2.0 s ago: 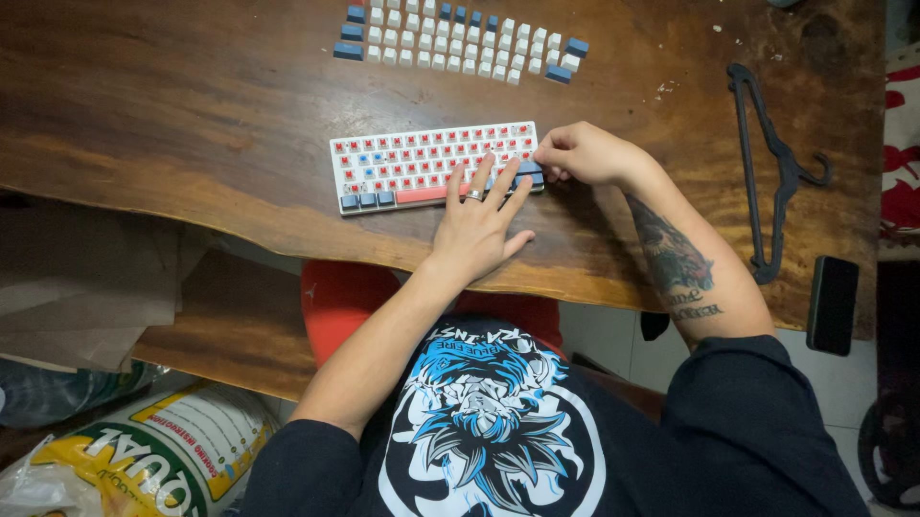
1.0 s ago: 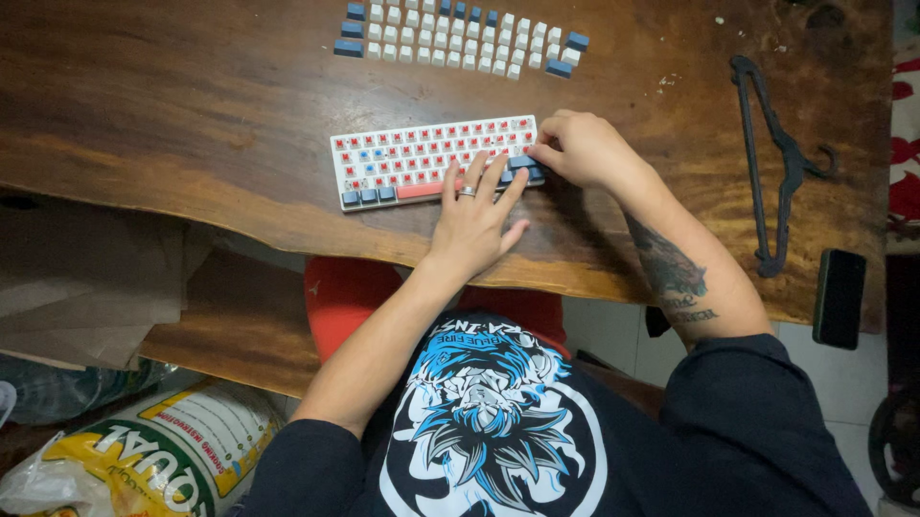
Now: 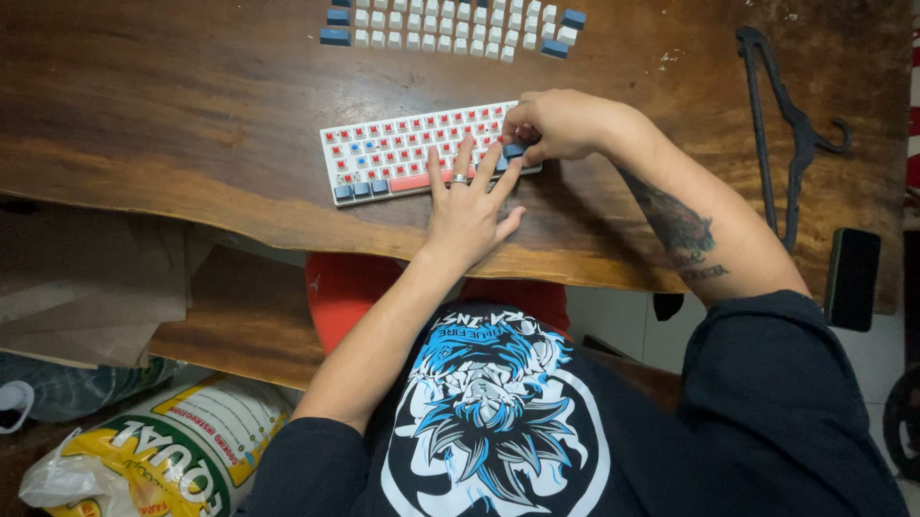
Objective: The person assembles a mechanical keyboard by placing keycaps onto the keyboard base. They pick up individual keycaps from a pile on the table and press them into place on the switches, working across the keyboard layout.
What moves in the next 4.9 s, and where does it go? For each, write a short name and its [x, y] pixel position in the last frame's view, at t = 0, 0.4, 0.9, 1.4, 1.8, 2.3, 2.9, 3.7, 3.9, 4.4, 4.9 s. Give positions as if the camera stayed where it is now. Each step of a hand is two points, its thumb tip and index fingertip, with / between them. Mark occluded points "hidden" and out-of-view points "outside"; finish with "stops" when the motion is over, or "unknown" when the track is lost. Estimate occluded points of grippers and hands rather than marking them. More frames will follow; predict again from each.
left hand: [520, 214]/[517, 163] [520, 213]/[518, 163] [518, 214]/[517, 164] [520, 215]/[517, 164] [519, 214]/[517, 163] [519, 213]/[518, 163] [519, 198]/[511, 152] [511, 163]/[507, 146] stops

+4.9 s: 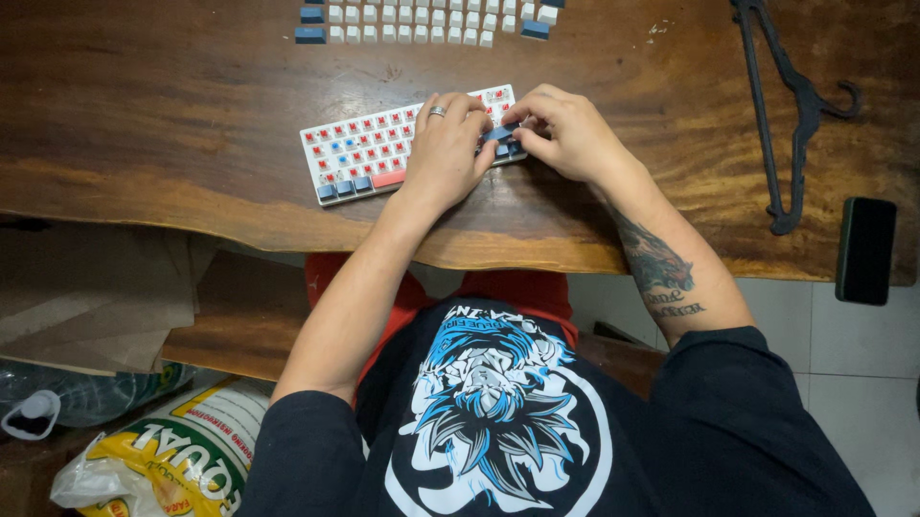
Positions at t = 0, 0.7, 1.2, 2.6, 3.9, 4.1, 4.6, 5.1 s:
white mechanical keyboard: [413, 145] [412, 146] [412, 144] [435, 68] [446, 84] [452, 88] [490, 98] [530, 87]
long blue keycap: [502, 132] [521, 58] [511, 38] outside stops
left hand: [493, 144]/[485, 128] [500, 174]/[473, 90] [501, 174]/[475, 91] [391, 107]/[326, 41] [405, 138]/[357, 92] [414, 140]/[364, 94] [450, 149]/[408, 102] [451, 141]/[438, 108]
right hand: [517, 133]/[511, 120] [531, 66]/[533, 49] [525, 51]/[527, 38] [470, 66]/[468, 52] [479, 100]/[481, 86] [491, 92]/[489, 72] [465, 147]/[459, 120] [476, 140]/[470, 112]

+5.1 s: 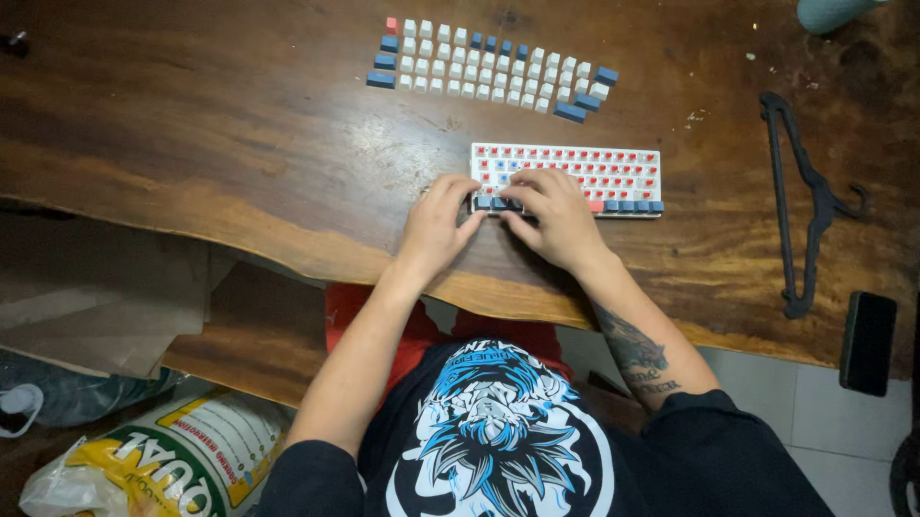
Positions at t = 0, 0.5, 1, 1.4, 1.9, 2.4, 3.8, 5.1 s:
right hand: [507, 219]/[506, 193] [497, 221]/[492, 197] [494, 222]/[492, 200] [493, 223]/[495, 202] [492, 222]/[493, 198] [493, 222]/[494, 201] [490, 221]/[493, 212] [497, 223]/[501, 198]

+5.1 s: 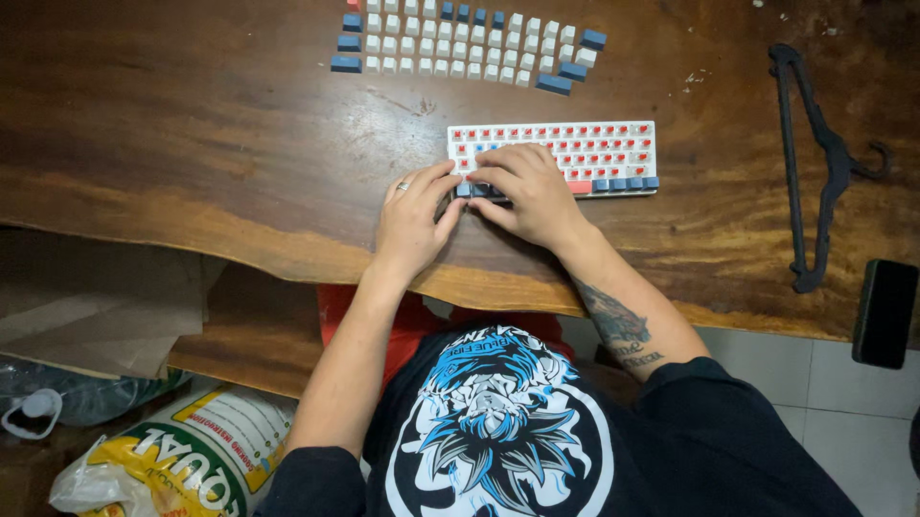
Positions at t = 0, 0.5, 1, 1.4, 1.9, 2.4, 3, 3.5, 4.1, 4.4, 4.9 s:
white mechanical keyboard: [553, 159] [554, 161] [553, 163] [544, 168] [538, 171] [539, 171] [540, 172] [541, 171] [546, 168] [544, 165] [540, 161]
left hand: [461, 203]/[457, 180] [463, 206]/[460, 179] [460, 208]/[458, 179] [449, 211]/[450, 188] [444, 212]/[440, 190] [445, 211]/[442, 188] [442, 215]/[435, 186] [442, 212]/[435, 196] [448, 211]/[441, 181] [448, 208]/[441, 180] [444, 203]/[441, 182]

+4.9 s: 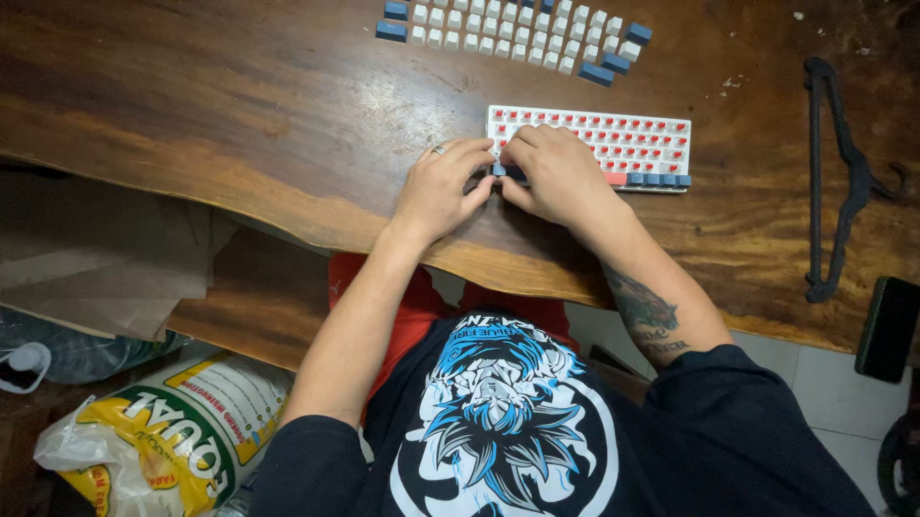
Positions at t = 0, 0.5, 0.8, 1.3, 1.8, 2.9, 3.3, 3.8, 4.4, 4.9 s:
white mechanical keyboard: [588, 149] [586, 148] [583, 146] [570, 147] [570, 147] [570, 147] [584, 140] stops
small blue keycap: [497, 169] [498, 166] [481, 152] [368, 62] [370, 57] [369, 49] [378, 38] stops
left hand: [490, 182]/[489, 160] [489, 179]/[491, 152] [471, 165]/[469, 145] [364, 73]/[361, 55] [369, 64]/[366, 52] [372, 62]/[366, 37] [495, 183]/[497, 138] [439, 103]/[418, 65] [422, 90]/[390, 37] [449, 110]/[431, 55]
right hand: [503, 183]/[513, 161] [504, 178]/[512, 157] [489, 169]/[492, 139] [374, 191]/[370, 142] [379, 191]/[373, 143] [413, 191]/[404, 150] [513, 183]/[514, 150] [517, 180]/[521, 156] [515, 179]/[518, 154] [526, 175]/[525, 151]

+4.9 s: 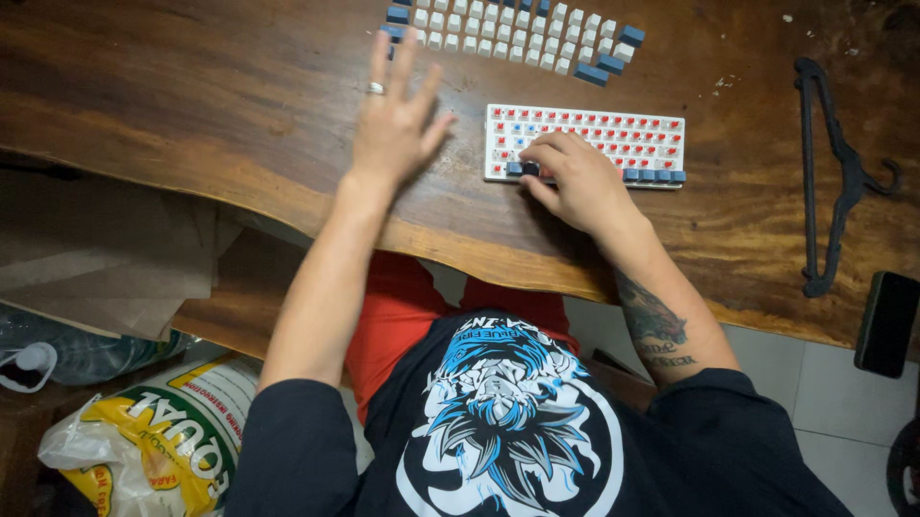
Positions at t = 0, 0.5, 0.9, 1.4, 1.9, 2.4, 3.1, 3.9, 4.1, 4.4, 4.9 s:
left hand: [453, 122]/[437, 69] [504, 182]/[511, 149] [501, 181]/[513, 149] [506, 183]/[511, 152] [506, 184]/[511, 154] [505, 183]/[510, 153] [505, 182]/[510, 152] [506, 183]/[513, 152] [508, 186]/[515, 160] [513, 184]/[518, 160] [515, 182]/[518, 158]

